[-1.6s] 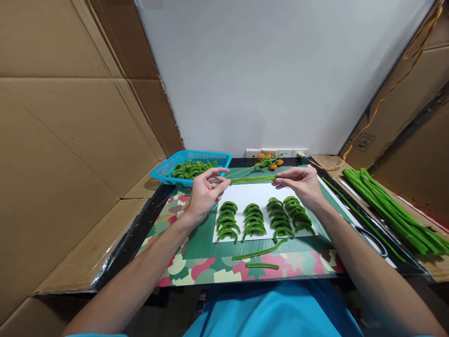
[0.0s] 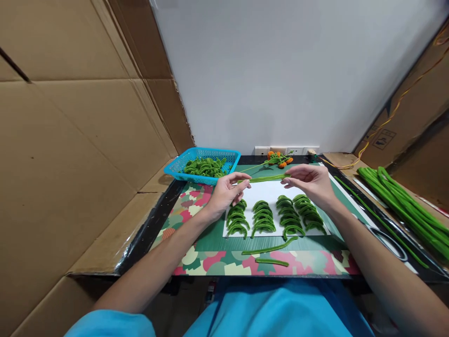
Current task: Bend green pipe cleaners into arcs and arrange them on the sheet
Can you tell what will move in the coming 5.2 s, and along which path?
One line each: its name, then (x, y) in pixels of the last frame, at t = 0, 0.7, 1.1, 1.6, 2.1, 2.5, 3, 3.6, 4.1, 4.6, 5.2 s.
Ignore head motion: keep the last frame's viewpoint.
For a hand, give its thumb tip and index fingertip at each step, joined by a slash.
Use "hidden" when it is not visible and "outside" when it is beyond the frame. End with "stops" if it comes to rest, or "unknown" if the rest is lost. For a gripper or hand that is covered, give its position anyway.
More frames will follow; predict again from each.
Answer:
small bunch of green pipe cleaners: (267, 179) (263, 188) (261, 186) (261, 186) (261, 186) (261, 188) (260, 187) (259, 186) (258, 186) (257, 190) (258, 193)
left hand: (252, 182)/(249, 179) (258, 191)/(255, 190) (257, 188)/(253, 190) (255, 187)/(252, 187) (256, 187)/(252, 189) (255, 187)/(252, 189) (254, 185)/(250, 189) (251, 181)/(246, 185) (253, 185)/(249, 187) (253, 187)/(249, 189) (258, 191)/(257, 189)
right hand: (284, 179)/(285, 174) (270, 190)/(270, 186) (270, 190)/(269, 184) (269, 188)/(269, 187) (269, 190)/(270, 188) (269, 192)/(269, 188) (269, 192)/(268, 189) (270, 189)/(268, 186) (266, 194)/(265, 194) (263, 197)/(261, 197) (263, 198)/(261, 197)

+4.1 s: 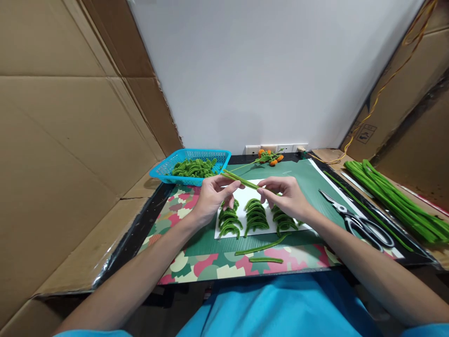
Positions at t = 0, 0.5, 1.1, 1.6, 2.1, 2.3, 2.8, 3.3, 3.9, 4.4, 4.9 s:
small bunch of green pipe cleaners: (249, 184) (248, 188) (249, 191) (248, 191) (249, 189) (249, 189) (248, 190) (242, 184) (239, 189) (228, 180) (229, 178)
left hand: (243, 183)/(240, 186) (243, 185)/(240, 187) (249, 189)/(248, 188) (250, 191)/(246, 183) (249, 194)/(247, 179) (248, 194)/(246, 180) (250, 189)/(246, 184) (241, 179)/(238, 179) (251, 190)/(250, 188) (235, 173)/(238, 186) (232, 172)/(235, 186)
right hand: (257, 191)/(256, 192) (254, 195)/(252, 195) (254, 195)/(253, 195) (254, 195)/(249, 191) (255, 195)/(250, 192) (255, 196)/(249, 193) (254, 197)/(250, 196) (254, 197)/(249, 192) (252, 199)/(249, 197) (251, 204)/(250, 209) (241, 243)/(253, 246)

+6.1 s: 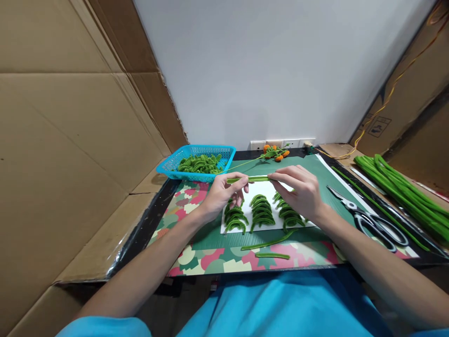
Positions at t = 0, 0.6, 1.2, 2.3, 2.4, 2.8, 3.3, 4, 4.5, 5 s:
left hand: (250, 178)/(248, 187) (251, 178)/(250, 180) (250, 178)/(248, 180) (256, 185)/(249, 188) (255, 185)/(248, 188) (256, 182)/(248, 186) (253, 179)/(250, 186) (254, 188)/(251, 191) (253, 182)/(249, 185) (254, 184)/(249, 184)
right hand: (274, 180)/(268, 180) (274, 182)/(268, 185) (273, 185)/(266, 187) (265, 187)/(268, 189) (265, 185)/(267, 188) (262, 187)/(262, 191) (265, 188)/(268, 197) (260, 187)/(266, 196) (257, 186)/(256, 188) (263, 189)/(251, 187)

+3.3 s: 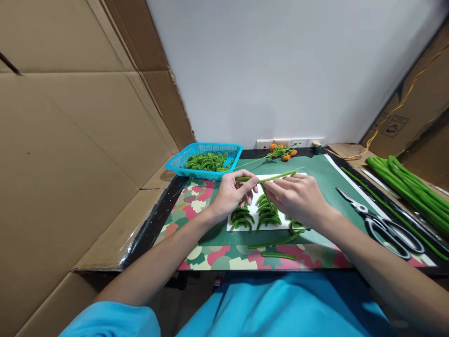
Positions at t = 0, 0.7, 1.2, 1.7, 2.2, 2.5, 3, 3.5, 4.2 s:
small bunch of green pipe cleaners: (261, 182) (259, 184) (258, 182) (259, 181) (258, 183) (258, 185) (256, 183) (260, 184) (259, 191)
left hand: (261, 177)/(257, 184) (262, 186)/(257, 189) (260, 180)/(256, 183) (261, 182)/(256, 182) (262, 188)/(257, 186) (261, 188)/(258, 189) (257, 187)/(260, 189) (258, 186)/(261, 188) (260, 192)/(261, 195)
right hand: (272, 186)/(274, 196) (267, 186)/(273, 195) (264, 185)/(263, 186) (270, 188)/(258, 185) (268, 190)/(257, 188) (267, 187)/(259, 188) (258, 184)/(260, 188) (264, 181)/(265, 186) (267, 191)/(262, 193)

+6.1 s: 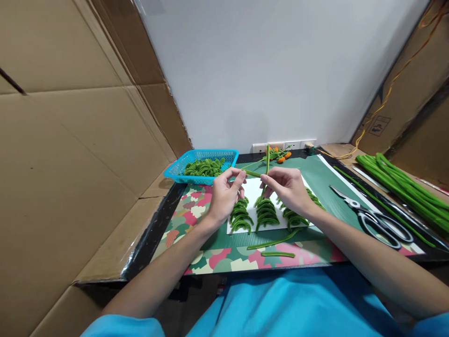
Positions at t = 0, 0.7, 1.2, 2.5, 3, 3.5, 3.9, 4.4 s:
small bunch of green pipe cleaners: (265, 176) (264, 178) (263, 176) (269, 168) (261, 180) (260, 186) (266, 189) (267, 188)
left hand: (247, 170)/(244, 179) (249, 174)/(246, 181) (246, 176)/(245, 181) (265, 192)/(263, 186) (254, 180)/(252, 188) (261, 189)/(254, 196) (263, 194)/(258, 201) (267, 197)/(261, 201)
right hand: (260, 177)/(264, 188) (260, 177)/(264, 187) (260, 176)/(263, 185) (270, 167)/(268, 171) (258, 185)/(260, 191) (254, 200)/(256, 205) (252, 206)/(258, 211) (254, 206)/(262, 210)

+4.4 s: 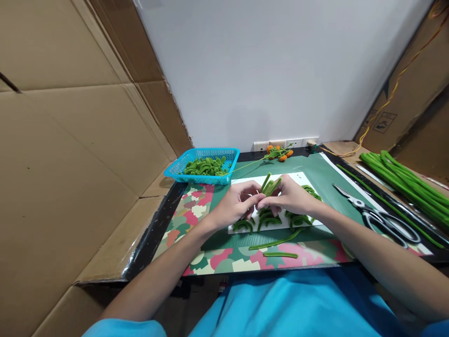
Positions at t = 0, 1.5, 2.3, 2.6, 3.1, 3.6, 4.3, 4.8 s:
small bunch of green pipe cleaners: (269, 187) (262, 185) (267, 179) (265, 180) (266, 182) (266, 177) (262, 179) (262, 178)
left hand: (269, 197)/(263, 200) (267, 196)/(262, 180) (257, 186)/(257, 178) (257, 186)/(255, 178) (259, 186)/(256, 181) (260, 187)/(257, 182) (262, 188)/(259, 188) (262, 186)/(257, 186)
right hand: (256, 206)/(264, 210) (264, 182)/(267, 180) (262, 189)/(262, 180) (262, 191)/(262, 178) (262, 191)/(262, 182) (264, 183)/(263, 175) (260, 185)/(259, 176) (261, 185)/(263, 170)

